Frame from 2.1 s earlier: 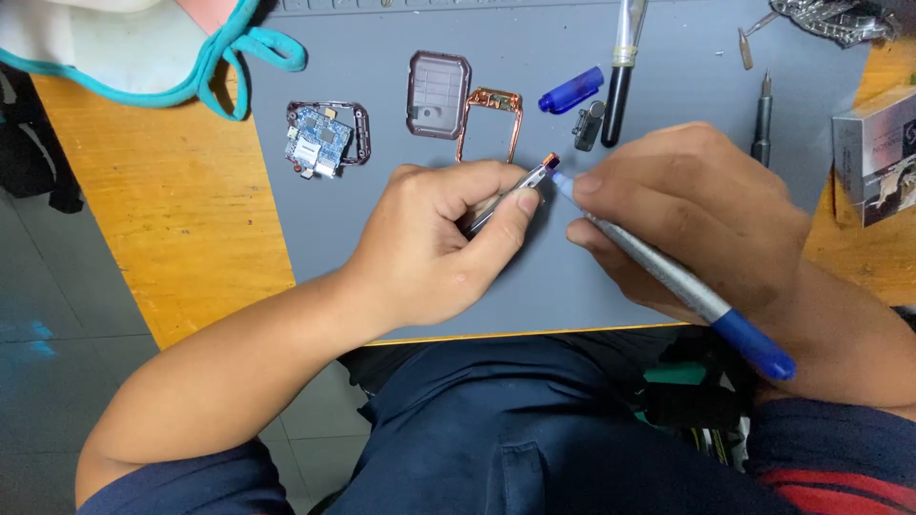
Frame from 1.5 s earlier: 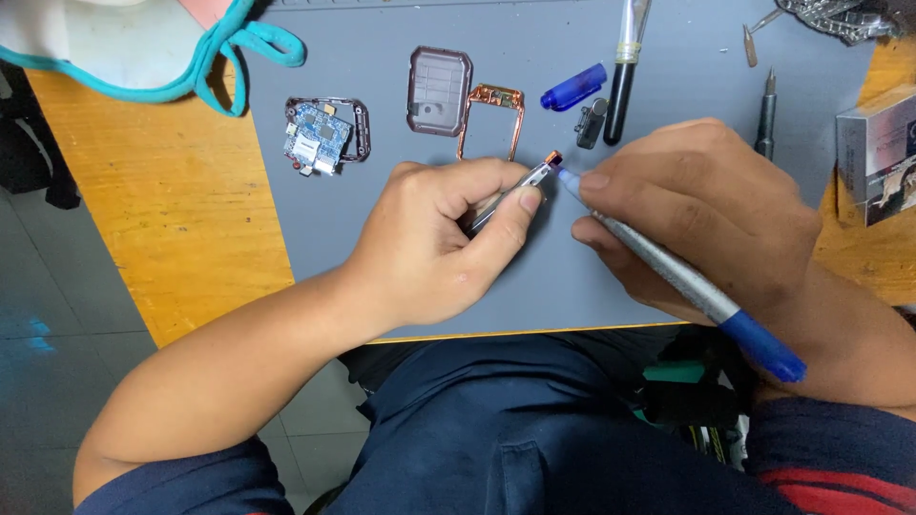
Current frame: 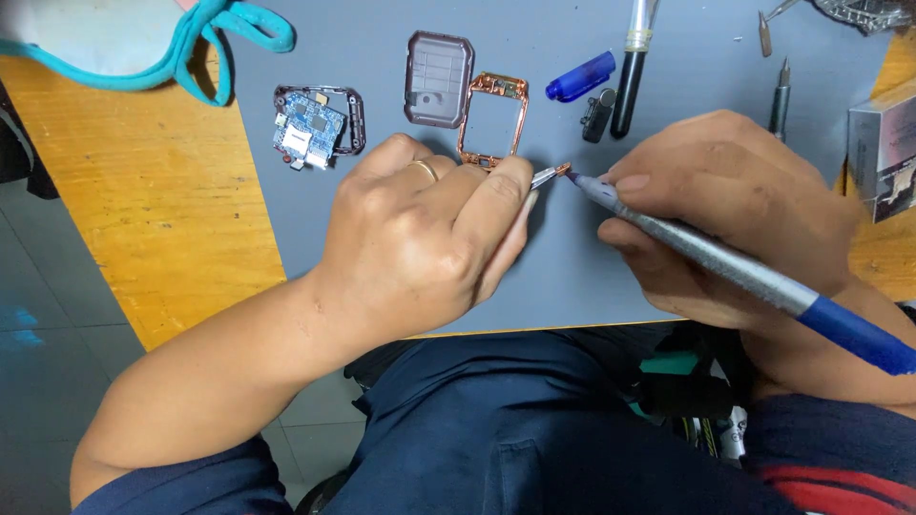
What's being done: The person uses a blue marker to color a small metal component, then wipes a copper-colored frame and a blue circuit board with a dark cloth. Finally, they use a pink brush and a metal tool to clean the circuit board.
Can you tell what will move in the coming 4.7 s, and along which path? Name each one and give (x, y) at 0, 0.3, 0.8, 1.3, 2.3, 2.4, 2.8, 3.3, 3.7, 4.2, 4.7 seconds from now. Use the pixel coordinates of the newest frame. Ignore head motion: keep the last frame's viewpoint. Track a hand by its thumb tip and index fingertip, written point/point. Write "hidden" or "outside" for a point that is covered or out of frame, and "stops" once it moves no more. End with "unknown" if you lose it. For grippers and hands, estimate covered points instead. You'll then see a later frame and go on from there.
blue and silver marker: (737, 267) (740, 268) (734, 271) (760, 276) (655, 255) (650, 257) (655, 259) (665, 258) (659, 263) (734, 251) (680, 237)
metal tweezers: (538, 180) (539, 180) (538, 179) (533, 165) (518, 152) (519, 153) (521, 154) (520, 160) (522, 161) (521, 170) (519, 227)
small copper-colored component: (564, 169) (563, 168) (561, 169) (556, 152) (539, 135) (540, 137) (541, 138) (542, 143) (545, 144) (547, 150) (574, 194)
left hand: (530, 182)/(510, 175) (529, 179)/(510, 177) (537, 184)/(512, 178) (525, 172)/(505, 161) (507, 161)/(498, 145) (505, 164)/(501, 143) (505, 167)/(500, 145) (510, 171)/(502, 169) (512, 172)/(504, 165) (512, 184)/(509, 180) (546, 226)/(521, 269)
right hand: (604, 225)/(623, 191) (612, 220)/(628, 190) (607, 220)/(621, 188) (627, 223)/(653, 188) (576, 197)/(600, 183) (575, 203)/(594, 187) (584, 202)/(596, 186) (588, 205)/(602, 184) (581, 209)/(594, 195) (644, 196)/(657, 159) (591, 188)/(594, 195)

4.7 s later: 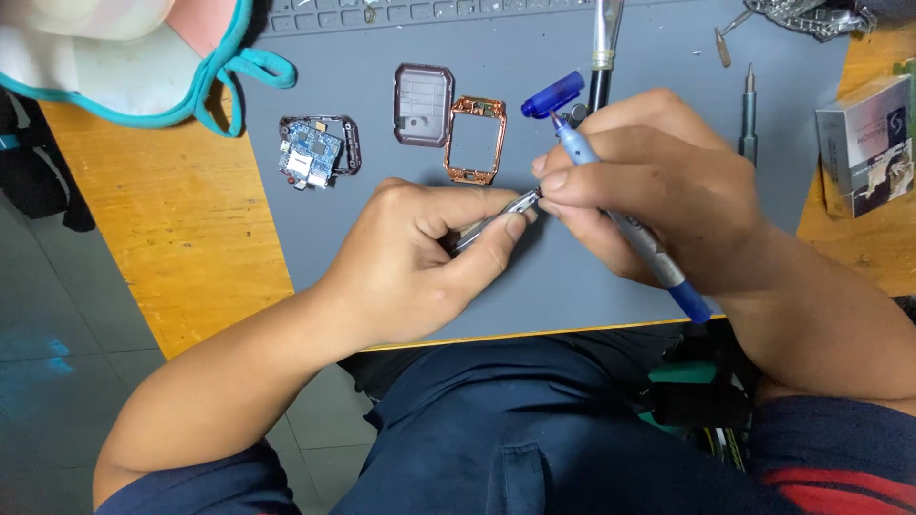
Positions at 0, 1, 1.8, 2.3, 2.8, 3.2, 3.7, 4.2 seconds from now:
blue and silver marker: (634, 225) (656, 262) (579, 266) (673, 238) (635, 283) (708, 196) (680, 182) (671, 178)
metal tweezers: (492, 223) hidden hidden (537, 233) (535, 223) (534, 216) (526, 194) (537, 187)
small copper-colored component: (540, 192) (545, 234) (532, 208) (531, 210) (564, 191) (591, 175) (559, 182) (555, 180)
left hand: (517, 222)/(498, 262) (531, 258)/(561, 227) (519, 221)/(542, 190) (526, 224)/(540, 200) (536, 238)/(555, 210) (533, 219)/(506, 211) (528, 194)/(520, 177) (511, 198)/(524, 175)
right hand: (555, 186)/(554, 190) (553, 233)/(575, 227) (545, 214)/(536, 225) (596, 211)/(624, 187) (594, 259)/(570, 246) (597, 186)/(642, 128) (565, 195)/(590, 132) (557, 193)/(586, 131)

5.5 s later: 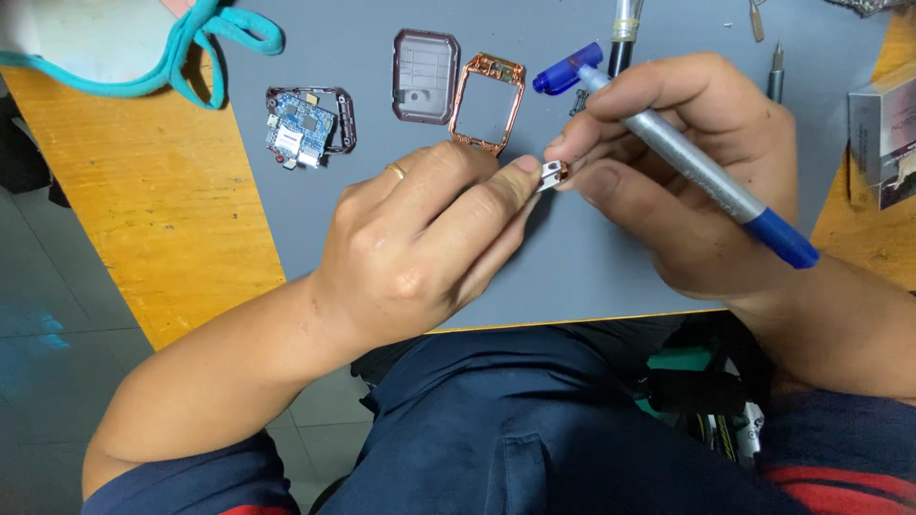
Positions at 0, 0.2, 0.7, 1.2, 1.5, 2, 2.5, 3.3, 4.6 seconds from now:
blue and silver marker: (696, 166) (775, 171) (759, 241) (745, 240) (744, 240) (742, 239) (744, 239) (743, 242) (770, 153)
metal tweezers: (544, 180) (512, 195) (512, 195) (511, 196) (512, 196) (511, 196) (510, 196) (509, 196) (556, 219)
small copper-colored component: (564, 169) (558, 170) (558, 170) (558, 174) (559, 173) (559, 172) (558, 172) (556, 173) (579, 214)
left hand: (532, 181)/(523, 165) (519, 194)/(520, 169) (519, 193)/(519, 168) (519, 195)/(519, 170) (523, 198)/(522, 172) (516, 195)/(522, 172) (516, 196)/(521, 169) (514, 196)/(519, 173) (549, 207)/(531, 209)
right hand: (579, 168)/(602, 106) (675, 106)/(678, 72) (634, 237)/(623, 180) (615, 233)/(609, 182) (615, 229)/(607, 181) (610, 222)/(607, 173) (612, 227)/(610, 177) (611, 218)/(611, 170) (669, 198)/(636, 164)

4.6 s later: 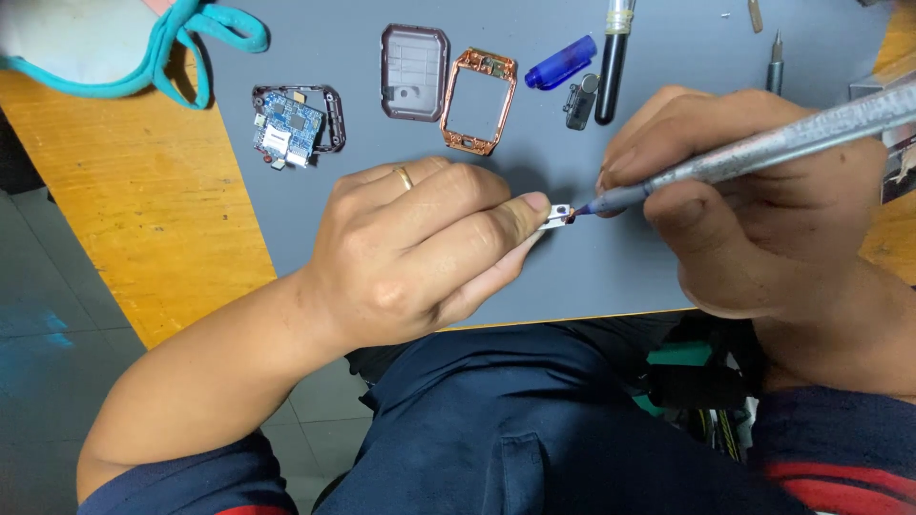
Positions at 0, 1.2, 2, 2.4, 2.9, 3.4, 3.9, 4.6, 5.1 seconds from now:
blue and silver marker: (766, 153) (771, 156) (774, 162) (782, 167) (771, 214) (773, 213) (794, 209) (785, 339) (777, 330)
metal tweezers: (548, 222) (551, 224) (551, 225) (514, 229) (507, 224) (506, 223) (519, 229) (513, 303) (515, 293)
small copper-colored component: (571, 216) (573, 219) (574, 220) (568, 215) (567, 208) (566, 208) (580, 228) (524, 301) (524, 287)
left hand: (541, 209)/(523, 212) (543, 208)/(521, 219) (541, 212)/(525, 222) (534, 232)/(534, 204) (532, 225)/(528, 209) (532, 226)/(528, 208) (545, 253)/(554, 215) (507, 316)/(547, 304) (500, 298)/(546, 294)
right hand: (662, 200)/(629, 165) (657, 197)/(625, 167) (664, 210)/(627, 171) (675, 197)/(641, 156) (651, 234)/(621, 190) (648, 231)/(626, 183) (711, 230)/(686, 176) (652, 344)/(641, 301) (648, 340)/(634, 282)

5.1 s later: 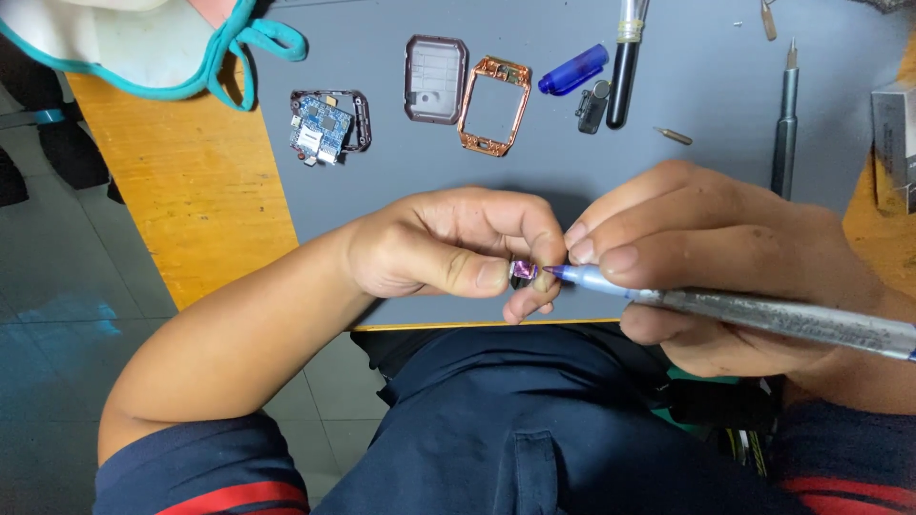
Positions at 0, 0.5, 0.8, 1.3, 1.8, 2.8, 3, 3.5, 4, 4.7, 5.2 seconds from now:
blue and silver marker: (751, 313) (720, 196) (739, 203) (728, 271) (724, 273) (723, 263) (733, 259) (736, 258) (701, 243) (734, 211) (677, 238)
metal tweezers: (515, 276) (529, 242) (524, 249) (514, 236) (514, 239) (516, 245) (517, 245) (516, 247) (544, 233) (545, 240) hidden
small copper-colored component: (524, 270) (553, 200) (555, 202) (541, 177) (541, 181) (551, 193) (553, 193) (552, 197) (563, 223) (597, 192) (551, 233)
left hand: (500, 279)/(545, 279) (524, 232)/(567, 227) (525, 235)/(547, 230) (515, 213)/(536, 215) (515, 224)/(535, 222) (525, 233)/(552, 222) (525, 233)/(552, 222) (525, 234)/(557, 225) (533, 248)/(554, 236) (559, 249)/(570, 218) (527, 245)/(553, 216)
right hand: (636, 323)/(622, 267) (595, 207)/(623, 129) (638, 172)/(650, 119) (609, 237)/(616, 194) (605, 238)/(607, 201) (595, 250)/(591, 204) (610, 248)/(597, 200) (607, 248)/(601, 199) (583, 251)/(605, 195) (606, 202)/(645, 151) (568, 242)/(597, 202)

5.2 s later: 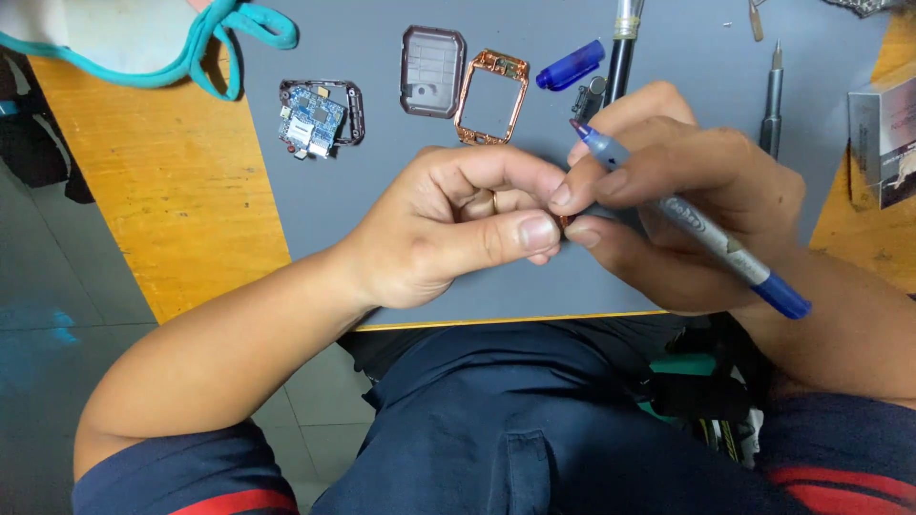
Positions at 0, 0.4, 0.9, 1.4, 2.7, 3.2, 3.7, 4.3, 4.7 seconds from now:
blue and silver marker: (694, 223) (662, 249) (657, 290) (692, 254) (753, 294) (746, 287) (746, 287) (749, 282) (751, 276)
right hand: (580, 230)/(616, 187) (572, 219)/(591, 215) (603, 257)/(585, 246) (588, 229)/(632, 207) (621, 272)/(622, 227) (622, 275)/(630, 230) (625, 273)/(629, 231) stops

